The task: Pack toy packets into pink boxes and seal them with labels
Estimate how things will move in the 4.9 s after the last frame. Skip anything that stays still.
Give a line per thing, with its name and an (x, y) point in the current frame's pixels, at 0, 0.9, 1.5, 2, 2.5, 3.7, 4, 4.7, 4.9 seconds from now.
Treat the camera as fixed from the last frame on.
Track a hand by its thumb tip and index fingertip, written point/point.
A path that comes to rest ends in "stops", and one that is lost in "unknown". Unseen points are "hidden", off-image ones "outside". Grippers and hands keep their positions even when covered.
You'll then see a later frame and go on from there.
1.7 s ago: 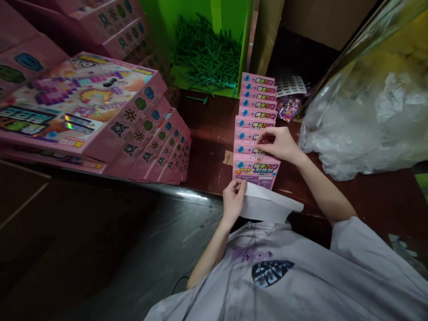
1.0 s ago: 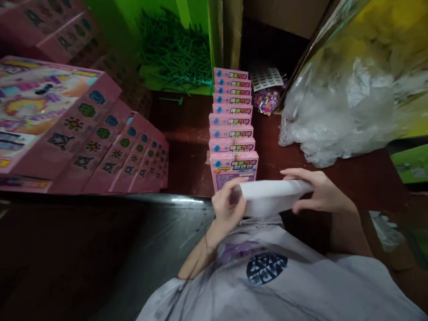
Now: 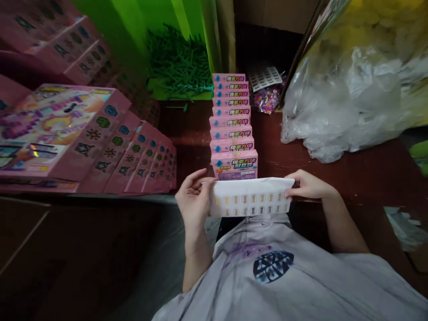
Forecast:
white sheet of gold seal labels: (251, 197) (234, 186) (234, 186) (234, 189) (232, 196) (225, 193) (222, 189) (223, 180) (220, 170)
left hand: (215, 177)/(208, 169) (206, 184)/(201, 184) (209, 188)/(203, 184) (200, 184)/(197, 185) (196, 186)/(192, 188) (191, 192)/(187, 193) (186, 191)/(182, 192) (182, 179)/(179, 181) (184, 172)/(182, 174)
right hand: (281, 198)/(284, 193) (268, 172)/(269, 172) (267, 173)/(270, 165) (266, 172)/(267, 171) (250, 131)/(251, 133) (248, 170)/(248, 176) (233, 120)/(235, 120) (227, 141)/(226, 140) (235, 151)/(233, 150)

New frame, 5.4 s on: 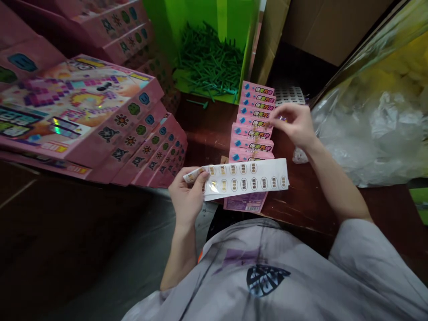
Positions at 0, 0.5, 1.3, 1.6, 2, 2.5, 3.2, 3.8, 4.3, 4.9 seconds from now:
white sheet of gold seal labels: (242, 178) (243, 182) (240, 169) (241, 170) (246, 165) (255, 167) (253, 160) (250, 161) (258, 159) (259, 146)
left hand: (207, 172)/(202, 172) (207, 175)/(203, 176) (207, 163)/(201, 164) (208, 164)/(204, 164) (215, 160)/(211, 160) (225, 156)/(222, 157) (225, 151)/(222, 152) (219, 151)/(215, 153) (229, 149)/(226, 151) (230, 136)/(227, 139)
right hand: (265, 124)/(269, 124) (255, 121)/(254, 105) (257, 110)/(261, 106) (254, 110)/(255, 97) (249, 155)/(248, 155) (257, 154)/(255, 154) (258, 148)/(260, 152) (256, 102)/(258, 93) (246, 147)/(247, 147) (257, 87)/(263, 80)

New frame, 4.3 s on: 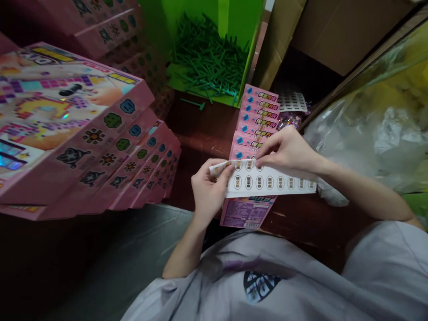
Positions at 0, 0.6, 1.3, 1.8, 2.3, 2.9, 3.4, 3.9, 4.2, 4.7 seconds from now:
white sheet of gold seal labels: (266, 179) (266, 160) (276, 166) (283, 174) (287, 183) (271, 165) (240, 171) (197, 169) (193, 166) (209, 159)
left hand: (233, 166)/(229, 167) (234, 149)/(230, 151) (244, 155)/(242, 155) (255, 159)/(255, 160) (258, 164)/(256, 165) (234, 152)/(229, 155) (199, 157)/(196, 162) (184, 191)/(181, 190) (206, 192)/(184, 187) (235, 202)/(225, 184)
right hand: (254, 166)/(254, 167) (264, 94)/(270, 87) (262, 154)/(261, 155) (274, 165)/(282, 158) (278, 168)/(286, 167) (277, 105)/(273, 107) (263, 92)/(264, 88) (275, 83)/(275, 70) (289, 137)/(292, 128) (247, 197)/(254, 187)

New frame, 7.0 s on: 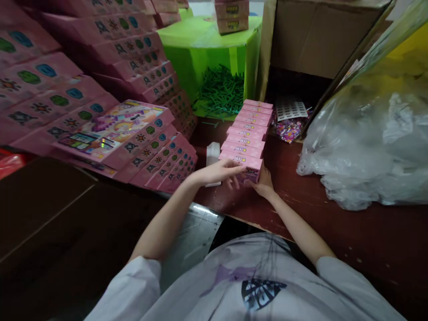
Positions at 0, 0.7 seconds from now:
left hand: (248, 165)/(248, 175) (257, 110)/(258, 126)

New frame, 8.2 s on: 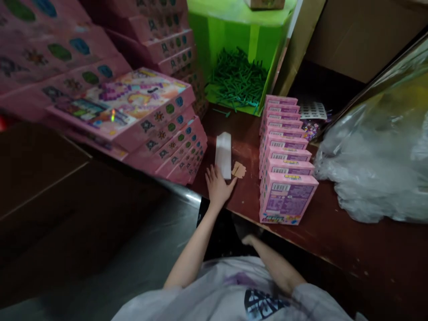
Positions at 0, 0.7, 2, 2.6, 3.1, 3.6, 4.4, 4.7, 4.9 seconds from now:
white sheet of gold seal labels: (223, 155) (224, 153) (302, 240) (292, 226) (293, 226) (299, 232) (296, 235) (295, 231) (293, 229)
left hand: (237, 176)/(217, 163) (224, 176)/(220, 167) (271, 209)/(265, 219) (278, 208)/(273, 213) (268, 202)/(266, 211) (274, 206)/(274, 212) (276, 203)/(275, 219) (272, 202)/(272, 217) (268, 202)/(269, 214)

